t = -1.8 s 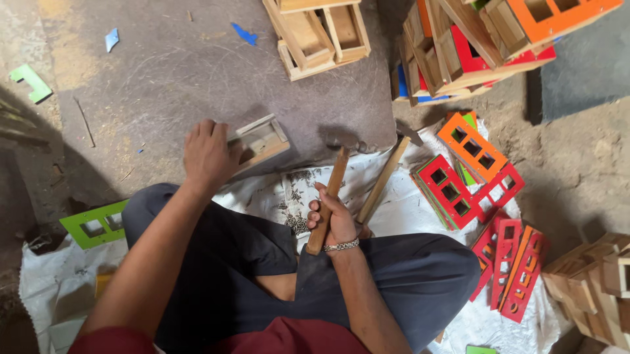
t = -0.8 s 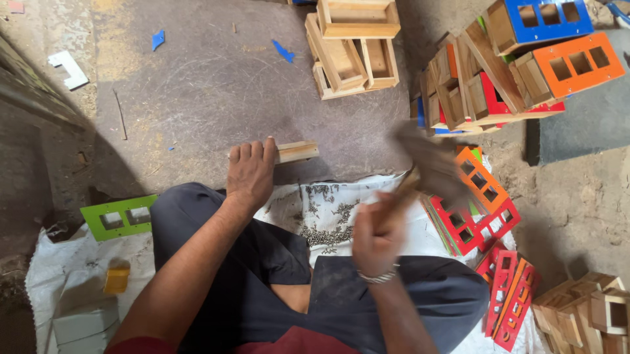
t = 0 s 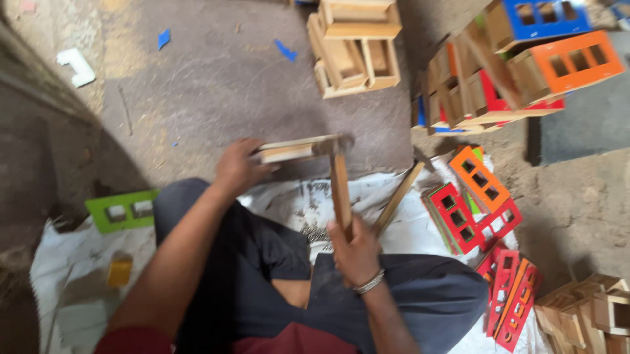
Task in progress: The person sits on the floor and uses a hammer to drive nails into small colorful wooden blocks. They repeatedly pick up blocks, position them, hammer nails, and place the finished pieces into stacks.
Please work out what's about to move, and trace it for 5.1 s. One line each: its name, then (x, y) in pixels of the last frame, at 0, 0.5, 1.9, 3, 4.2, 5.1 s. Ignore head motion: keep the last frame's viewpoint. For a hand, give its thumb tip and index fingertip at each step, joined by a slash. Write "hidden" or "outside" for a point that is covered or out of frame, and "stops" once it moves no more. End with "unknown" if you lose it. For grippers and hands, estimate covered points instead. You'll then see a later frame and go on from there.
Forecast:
shallow wooden box frame: (293, 149) (314, 148) (321, 166) (291, 155) (284, 155) (286, 169)
ball-peen hammer with wooden handle: (341, 192) (297, 187) (378, 194) (362, 201) stops
red panel with three windows: hidden hidden (454, 214) (287, 150) (285, 155) (283, 164)
left hand: (273, 166)/(265, 145) (281, 167)/(276, 148) (442, 218)/(450, 210) (287, 180)/(272, 170) (264, 182)/(242, 135) (283, 181)/(274, 155)
right hand: (330, 223)/(335, 223) (294, 213)/(304, 208) (518, 291)/(499, 269) (328, 213)/(336, 215) (301, 187)/(328, 152) (314, 170)/(304, 148)

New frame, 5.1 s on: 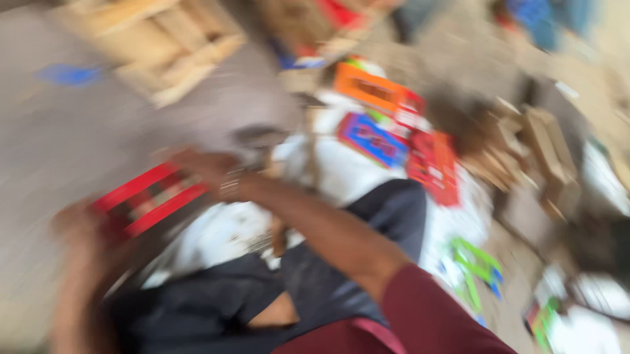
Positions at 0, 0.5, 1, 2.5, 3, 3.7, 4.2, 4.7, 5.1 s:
ball-peen hammer with wooden handle: (274, 187) (274, 187) (274, 187) (274, 187) (274, 187) (242, 203) (247, 197) (245, 202) (207, 207)
red panel with three windows: (144, 199) hidden hidden (132, 205) stops
right hand: (184, 179)/(153, 165) (194, 209)/(179, 174) (179, 224)/(172, 165) (274, 216)/(271, 190) (253, 225)/(260, 199) (244, 222)/(252, 194) (248, 222)/(267, 189) (252, 203)/(245, 196) (231, 222)/(233, 180)

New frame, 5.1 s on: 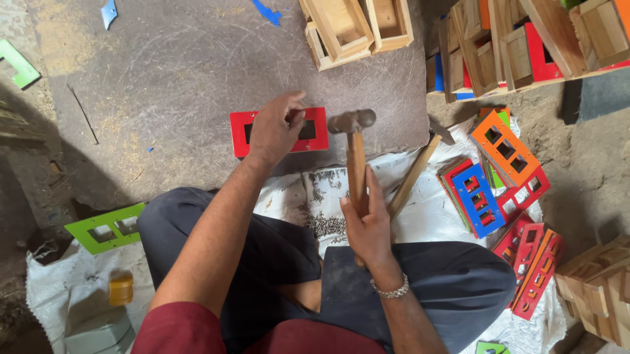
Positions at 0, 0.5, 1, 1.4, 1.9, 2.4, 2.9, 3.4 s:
ball-peen hammer with wooden handle: (357, 177) (334, 156) (336, 151) (336, 152) (394, 119) (358, 134) (350, 178) (374, 199)
left hand: (302, 114)/(302, 95) (300, 114)/(285, 85) (301, 113)/(283, 82) (300, 114)/(281, 81) (285, 116)/(277, 82) (289, 115)/(280, 85) (291, 111)/(281, 84) (252, 174)/(248, 110)
right hand: (344, 199)/(371, 167) (326, 179)/(342, 141) (328, 178)/(344, 141) (330, 179)/(345, 143) (362, 167)/(391, 135) (343, 169)/(366, 140) (338, 194)/(359, 160) (366, 213)/(384, 189)

